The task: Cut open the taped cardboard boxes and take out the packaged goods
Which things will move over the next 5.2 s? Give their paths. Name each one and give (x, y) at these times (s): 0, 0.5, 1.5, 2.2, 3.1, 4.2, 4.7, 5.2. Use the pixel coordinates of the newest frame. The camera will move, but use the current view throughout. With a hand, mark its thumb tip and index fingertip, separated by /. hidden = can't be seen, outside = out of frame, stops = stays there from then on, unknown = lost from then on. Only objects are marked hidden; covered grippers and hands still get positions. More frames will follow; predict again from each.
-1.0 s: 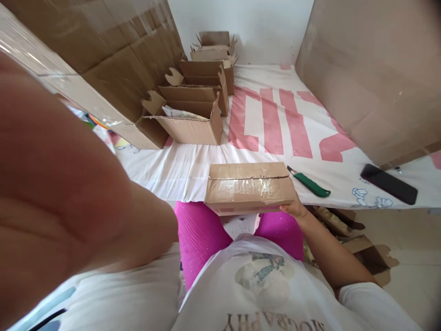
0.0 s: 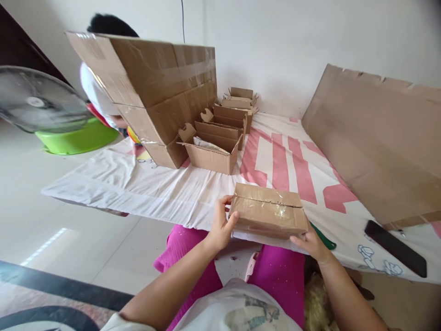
green utility knife: (324, 239) (316, 219) (255, 200) (249, 198) (316, 228) hidden hidden (323, 237)
left hand: (237, 213)/(233, 199) (236, 213)/(235, 199) (236, 213)/(236, 199) (236, 213)/(235, 199) (237, 211)/(237, 196) (235, 213)/(239, 211) (237, 212)/(237, 215) (236, 215)/(240, 216)
right hand: (293, 236)/(294, 210) (318, 221)/(317, 214) (276, 202)/(256, 194) (276, 202)/(256, 194) (312, 225)/(308, 216) (288, 217)/(284, 215) (291, 201)/(288, 204) (329, 190)/(331, 190)

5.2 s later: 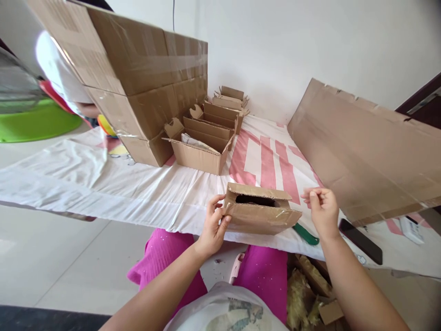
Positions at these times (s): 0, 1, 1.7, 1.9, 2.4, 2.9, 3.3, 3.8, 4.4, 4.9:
small taped cardboard box: (260, 209) (261, 211) (270, 218) (277, 210) (266, 220) (261, 218) (258, 215) (258, 215) (258, 215) (261, 227)
left hand: (227, 216)/(231, 217) (228, 224)/(232, 225) (228, 242)/(230, 231) (228, 232)/(229, 224) (231, 215)/(227, 210) (221, 211)/(218, 210) (228, 257)/(222, 260) (241, 261)/(236, 264) (231, 257)/(228, 258) (225, 243)/(234, 244)
right hand: (313, 191)/(314, 192) (293, 248)/(297, 234) (304, 236)/(303, 233) (307, 232)/(307, 228) (299, 238)/(298, 234) (293, 229)/(292, 225) (274, 253)/(275, 252) (316, 241)/(314, 245) (341, 238)/(348, 236) (306, 233)/(296, 225)

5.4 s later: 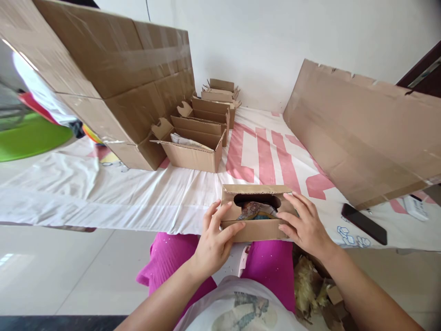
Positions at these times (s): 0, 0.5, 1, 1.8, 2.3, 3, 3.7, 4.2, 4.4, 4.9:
small taped cardboard box: (256, 212) (260, 209) (259, 208) (253, 205) (257, 202) (255, 199) (258, 202) stops
colorful printed snack packet: (257, 211) (257, 211) (257, 211) (257, 211) (257, 211) (257, 211) (257, 211) (247, 209) (248, 208) (327, 185)
left hand: (229, 229)/(242, 225) (225, 229)/(242, 217) (226, 232)/(241, 220) (233, 221)/(220, 199) (243, 235)/(249, 233) (232, 230)/(237, 230) (223, 232)/(225, 217) (219, 226)/(223, 224) (219, 225)/(223, 224) (203, 218)/(207, 217)
right hand: (280, 224)/(277, 215) (297, 206)/(292, 203) (275, 219)/(278, 181) (275, 223)/(277, 185) (273, 228)/(274, 226) (259, 234)/(265, 233) (265, 211)/(264, 210) (265, 206)/(264, 208) (266, 199)/(265, 205) (328, 195)/(324, 194)

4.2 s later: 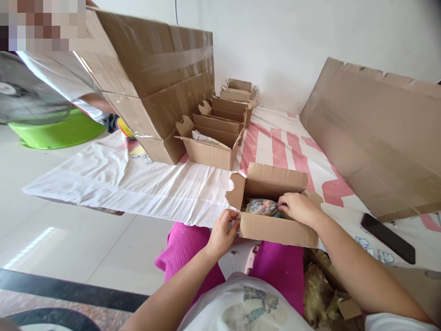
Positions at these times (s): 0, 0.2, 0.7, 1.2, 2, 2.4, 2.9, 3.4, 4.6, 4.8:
small taped cardboard box: (276, 204) (276, 205) (276, 202) (274, 201) (203, 171) (199, 169) stops
colorful printed snack packet: (263, 208) (266, 207) (355, 191) (364, 203) (267, 218) (266, 216) (269, 216) (276, 218) (276, 223) (274, 223)
left hand: (234, 222)/(238, 220) (234, 221)/(237, 221) (220, 212)/(224, 212) (267, 229)/(271, 222) (185, 184)/(189, 177) (245, 211)/(247, 213) (245, 209)/(248, 206) (250, 211)/(252, 212) (260, 225)/(258, 219) (261, 229)/(259, 221)
right hand: (280, 207)/(279, 209) (281, 200)/(280, 206) (352, 202)/(347, 200) (342, 212)/(339, 207) (280, 219)/(278, 218) (276, 224)/(275, 217) (279, 224)/(279, 216) (294, 230)/(296, 222) (282, 233)/(276, 223) (282, 232)/(277, 227)

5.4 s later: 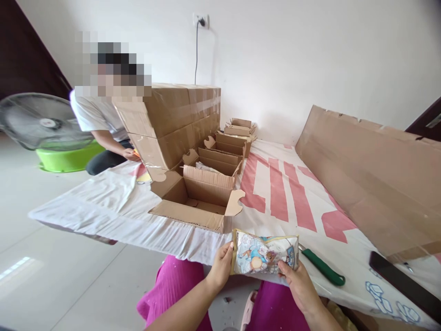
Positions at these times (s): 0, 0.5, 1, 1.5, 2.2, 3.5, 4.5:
small taped cardboard box: (198, 198) (198, 198) (198, 198) (198, 198) (198, 198) (230, 205) (229, 205)
colorful printed snack packet: (265, 254) (267, 254) (280, 204) (285, 207) (239, 257) hidden (228, 252)
left hand: (235, 242)/(243, 250) (251, 264)/(247, 254) (265, 200)/(263, 200) (268, 204)/(262, 205) (220, 266)/(218, 254) unknown
right hand: (280, 261)/(278, 258) (280, 263)/(277, 257) (288, 206)/(288, 206) (294, 207)/(293, 206) (255, 276)/(248, 252) (257, 215)/(262, 225) (258, 213)/(257, 200)

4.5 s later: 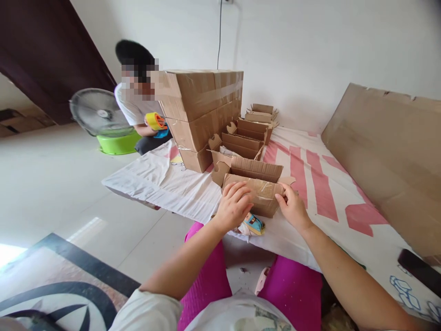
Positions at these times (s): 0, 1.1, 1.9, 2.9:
left hand: (251, 204)/(253, 200) (261, 188)/(263, 182) (267, 189)/(271, 184) (263, 193)/(264, 196)

